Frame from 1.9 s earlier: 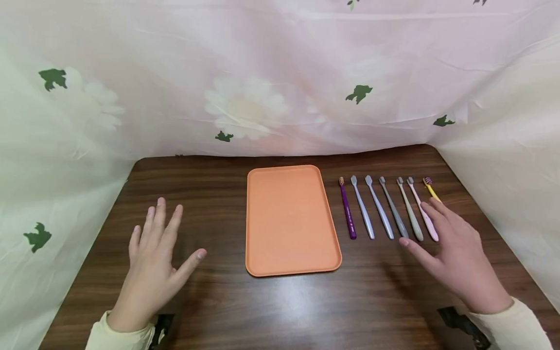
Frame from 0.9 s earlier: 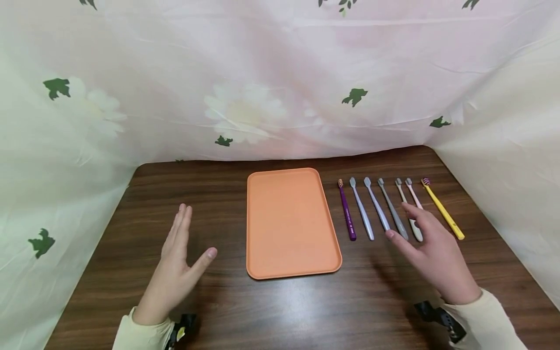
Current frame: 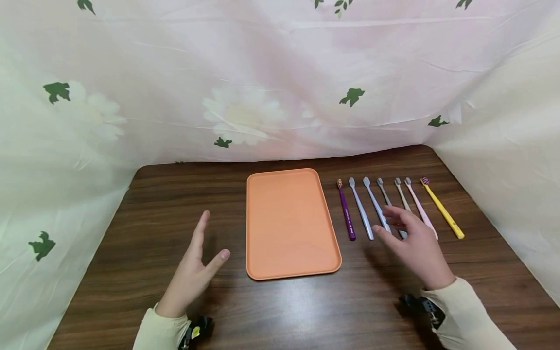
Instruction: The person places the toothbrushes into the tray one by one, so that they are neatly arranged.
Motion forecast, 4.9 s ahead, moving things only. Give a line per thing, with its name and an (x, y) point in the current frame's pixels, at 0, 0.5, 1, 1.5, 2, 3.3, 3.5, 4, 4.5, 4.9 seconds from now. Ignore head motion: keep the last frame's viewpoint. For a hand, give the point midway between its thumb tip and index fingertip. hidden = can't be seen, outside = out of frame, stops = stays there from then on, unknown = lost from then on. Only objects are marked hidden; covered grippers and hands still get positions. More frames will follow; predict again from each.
right hand: (385, 218) (374, 216) (370, 217) (364, 216) (359, 215) (348, 221) (348, 221) (349, 217) (347, 216) (343, 217)

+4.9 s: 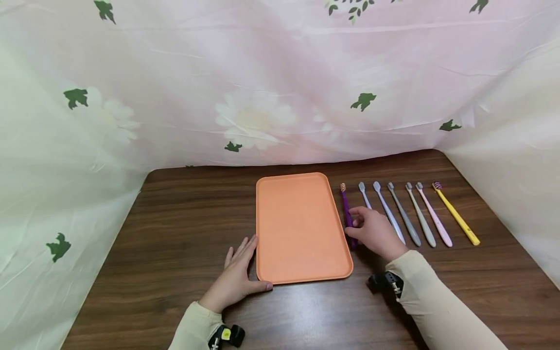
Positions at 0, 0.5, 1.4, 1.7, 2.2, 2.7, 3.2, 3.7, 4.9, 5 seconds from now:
purple toothbrush: (348, 216) (338, 216) (313, 219) (306, 221) (296, 223) (287, 223) (279, 226) (273, 228) (268, 229) (268, 229)
right hand: (354, 222) (343, 223) (317, 225) (309, 227) (299, 229) (289, 230) (281, 233) (275, 235) (269, 239) (270, 239)

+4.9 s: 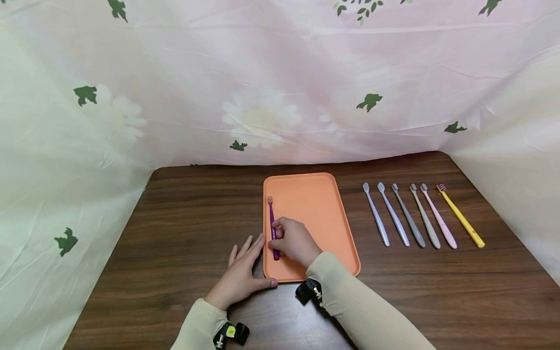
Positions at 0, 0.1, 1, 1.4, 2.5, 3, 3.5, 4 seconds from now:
right hand: (274, 238) (274, 238) (286, 238) (290, 237) (310, 233) (319, 231) (328, 229) (340, 228)

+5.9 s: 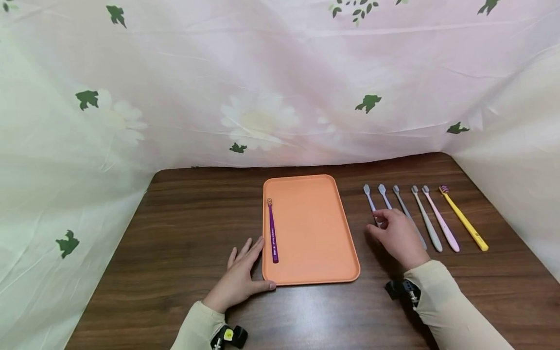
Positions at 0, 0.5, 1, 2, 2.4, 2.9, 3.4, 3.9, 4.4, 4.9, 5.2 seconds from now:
light blue toothbrush: (375, 214) (375, 214) (376, 216) (370, 216) (363, 216) (353, 215) (345, 214) (331, 219) (320, 219) (308, 224) (303, 226)
right hand: (378, 221) (380, 223) (383, 224) (378, 224) (370, 223) (360, 223) (351, 222) (337, 226) (325, 227) (313, 233) (307, 235)

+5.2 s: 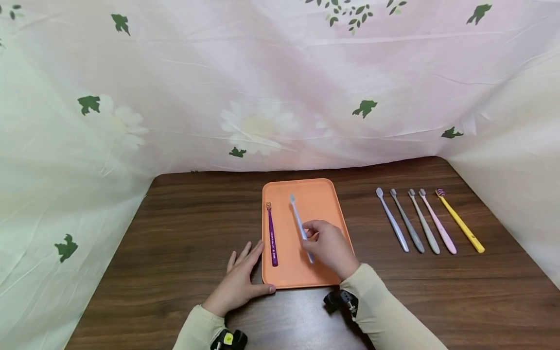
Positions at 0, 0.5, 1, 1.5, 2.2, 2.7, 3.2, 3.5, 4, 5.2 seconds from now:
light blue toothbrush: (302, 228) (293, 231) (289, 232) (285, 233) stops
right hand: (306, 238) (298, 240) (293, 240) (289, 241) (288, 246) (287, 247) (288, 243) (292, 239) (298, 237) (329, 233)

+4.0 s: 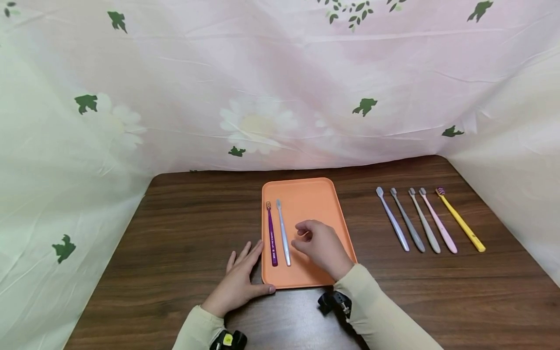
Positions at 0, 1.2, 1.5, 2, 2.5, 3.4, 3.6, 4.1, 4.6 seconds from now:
right hand: (298, 236) (329, 232) (339, 232) (346, 229) (352, 228) (371, 217) (380, 215) (393, 215) (397, 218)

